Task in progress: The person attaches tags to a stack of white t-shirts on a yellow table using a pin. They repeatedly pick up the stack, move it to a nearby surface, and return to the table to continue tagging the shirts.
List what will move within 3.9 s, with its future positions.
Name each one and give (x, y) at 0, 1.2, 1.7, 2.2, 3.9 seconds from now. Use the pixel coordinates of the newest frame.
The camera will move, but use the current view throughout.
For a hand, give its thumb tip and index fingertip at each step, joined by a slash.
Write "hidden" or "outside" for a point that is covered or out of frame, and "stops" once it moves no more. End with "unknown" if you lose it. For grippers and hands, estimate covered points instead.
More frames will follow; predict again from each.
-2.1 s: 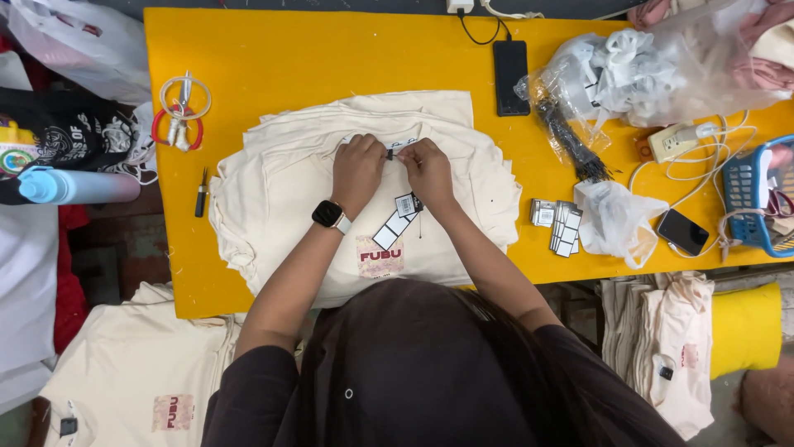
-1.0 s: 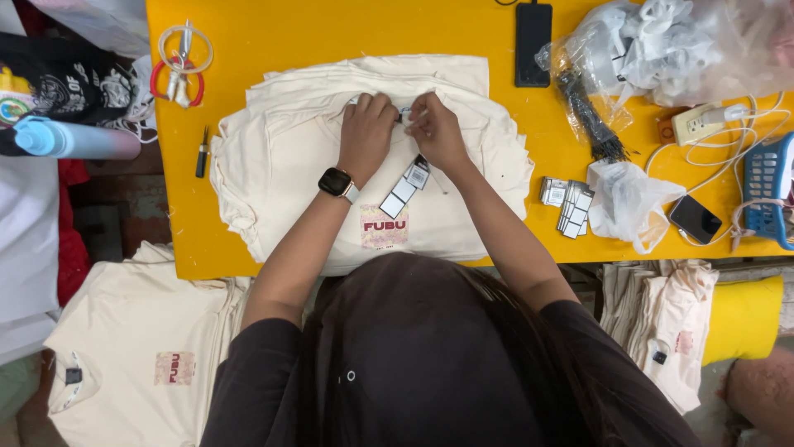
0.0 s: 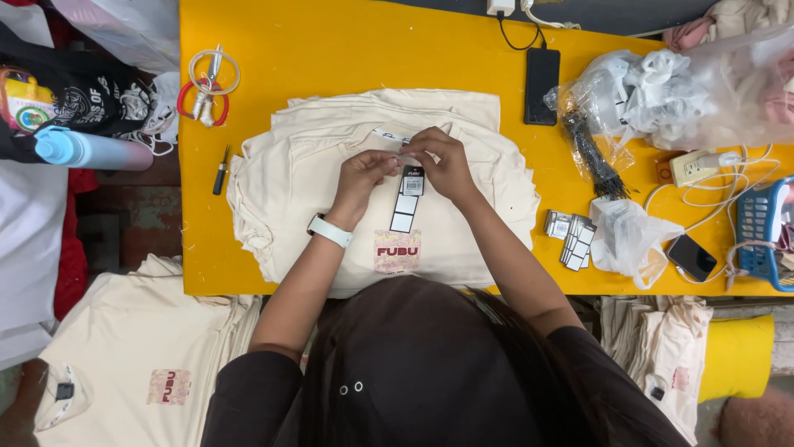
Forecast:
cream FUBU t-shirt: (382, 209) (372, 225) (379, 219) (360, 319) outside
black and white hang tag set: (407, 199) (408, 206) (408, 206) (382, 285) hidden
left hand: (396, 163)/(396, 156) (389, 182)/(381, 179) (270, 265)/(262, 263) (226, 415)/(222, 425) outside
right hand: (408, 152)/(403, 149) (439, 175)/(447, 149) (507, 259)/(513, 263) (538, 249)/(539, 254) (238, 381)/(227, 374)

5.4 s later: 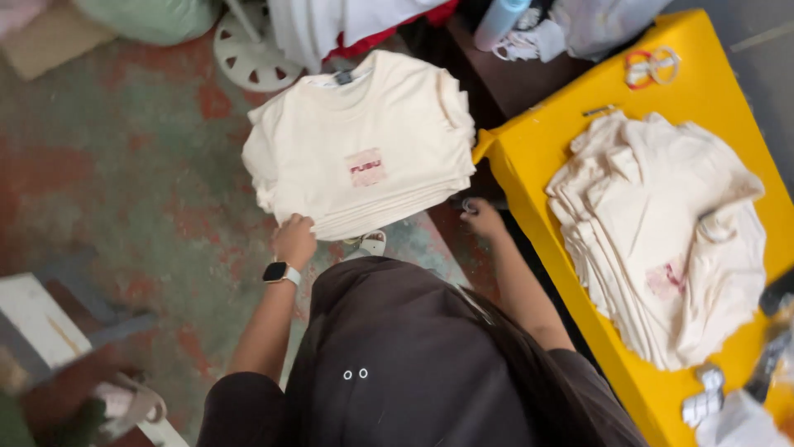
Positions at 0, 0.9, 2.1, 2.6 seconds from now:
cream FUBU t-shirt: (670, 230) (705, 245) (721, 249) (721, 249)
black and white hang tag set: hidden hidden (717, 395) (739, 380)
left hand: (313, 234)/(314, 228) (699, 217)/(721, 218) (776, 357)/(790, 363) (734, 382)/(726, 368)
right hand: (459, 215)/(467, 201) (713, 293)/(725, 290) (713, 395)/(709, 400) (739, 389)/(737, 389)

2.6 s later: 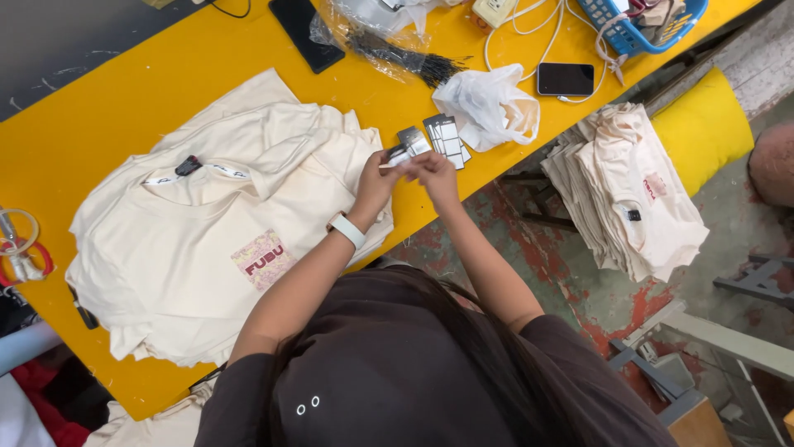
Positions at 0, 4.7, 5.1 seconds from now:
cream FUBU t-shirt: (223, 242) (31, 149) (200, 229)
black and white hang tag set: (402, 151) hidden (145, 383)
left hand: (403, 162)/(392, 154) outside (145, 373)/(137, 365)
right hand: (410, 158)/(412, 157) (351, 58)/(354, 41) (388, 213)/(387, 201)

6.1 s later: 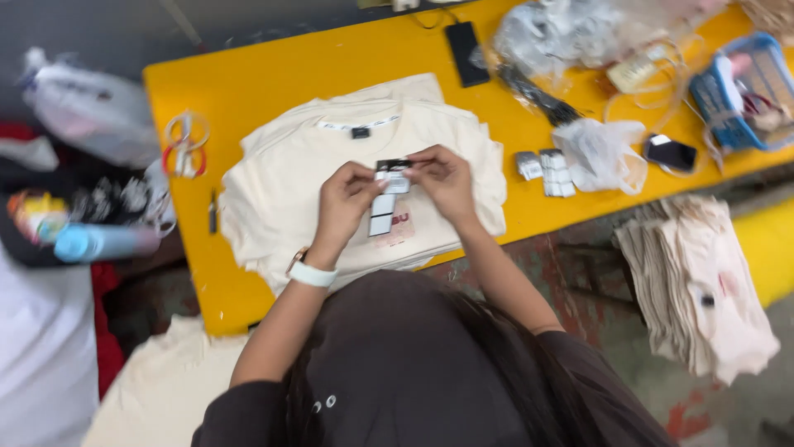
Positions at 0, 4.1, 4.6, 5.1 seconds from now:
black and white hang tag set: (387, 195) hidden (641, 401) (606, 374)
right hand: (401, 171)/(408, 154) (638, 352)/(629, 339) (667, 388)/(664, 387) (692, 398)/(689, 396)

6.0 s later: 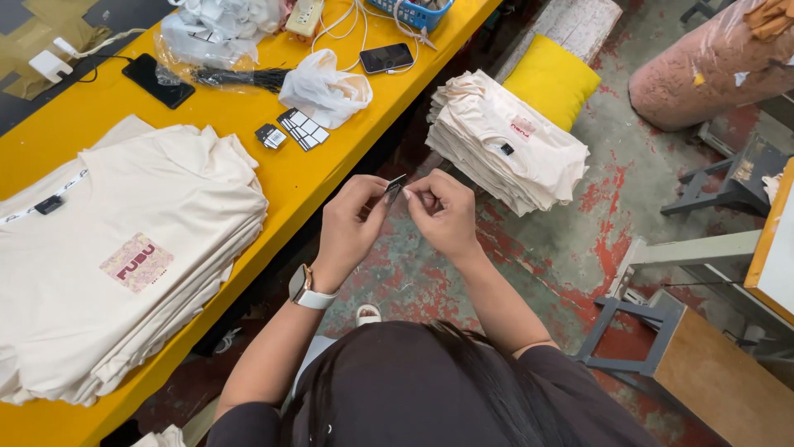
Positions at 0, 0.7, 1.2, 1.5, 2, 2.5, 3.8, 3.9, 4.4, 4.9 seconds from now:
cream FUBU t-shirt: (124, 255) (124, 255) (124, 255) (124, 255) (125, 255) (119, 254) (124, 258) (106, 258) (96, 258) (98, 259)
black and white hang tag set: (391, 189) (304, 208) (175, 253) (145, 250) (170, 246) (158, 244) (147, 246) (132, 242) (119, 240) (120, 242)
left hand: (388, 196)/(388, 196) (312, 206)/(314, 207) (122, 247)/(107, 238) (77, 242)/(65, 234) (67, 209)/(66, 201) (67, 209)/(66, 205) (69, 211)/(78, 208) (43, 216)/(43, 211) (35, 221)/(42, 214) (30, 221)/(46, 218)
right hand: (404, 190)/(405, 189) (329, 199)/(318, 188) (113, 184)/(119, 179) (94, 192)/(79, 187) (94, 196)/(70, 189) (82, 203)/(60, 184) (39, 208)/(32, 206) (26, 205)/(18, 201) (5, 202)/outside (11, 207)/(17, 215)

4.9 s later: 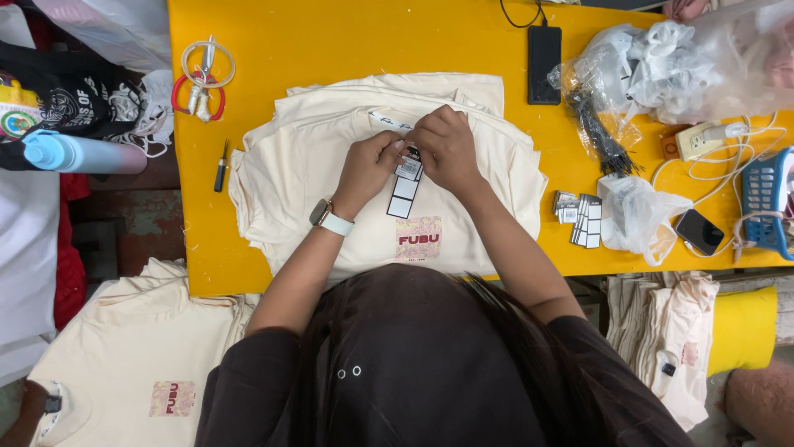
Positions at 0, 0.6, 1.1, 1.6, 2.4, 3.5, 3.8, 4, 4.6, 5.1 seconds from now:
cream FUBU t-shirt: (392, 199) (392, 187) (406, 196) (352, 369) (42, 407) (131, 298) (131, 298) (131, 298) (131, 298) hidden
black and white hang tag set: (406, 186) (410, 172) (418, 177) (317, 373) hidden hidden hidden hidden hidden hidden
small black barcode tag: hidden hidden hidden hidden hidden (555, 212) (552, 212) (552, 210) (542, 234) (567, 206)
left hand: (397, 140)/(406, 146) (243, 232)/(244, 239) (288, 266)/(282, 272) outside outside (437, 367)/(442, 347) (497, 335)/(493, 318) (512, 324)/(507, 309) (551, 237)/(543, 235) (575, 207)/(569, 208)
right hand: (412, 134)/(407, 142) (553, 218)/(553, 230) (577, 239)/(580, 240) (475, 298)/(469, 289) (115, 342)/(100, 347) (542, 296)/(547, 291) (559, 222)/(571, 220) (562, 213)/(564, 219) (581, 247)/(597, 246) (578, 247)/(584, 241)

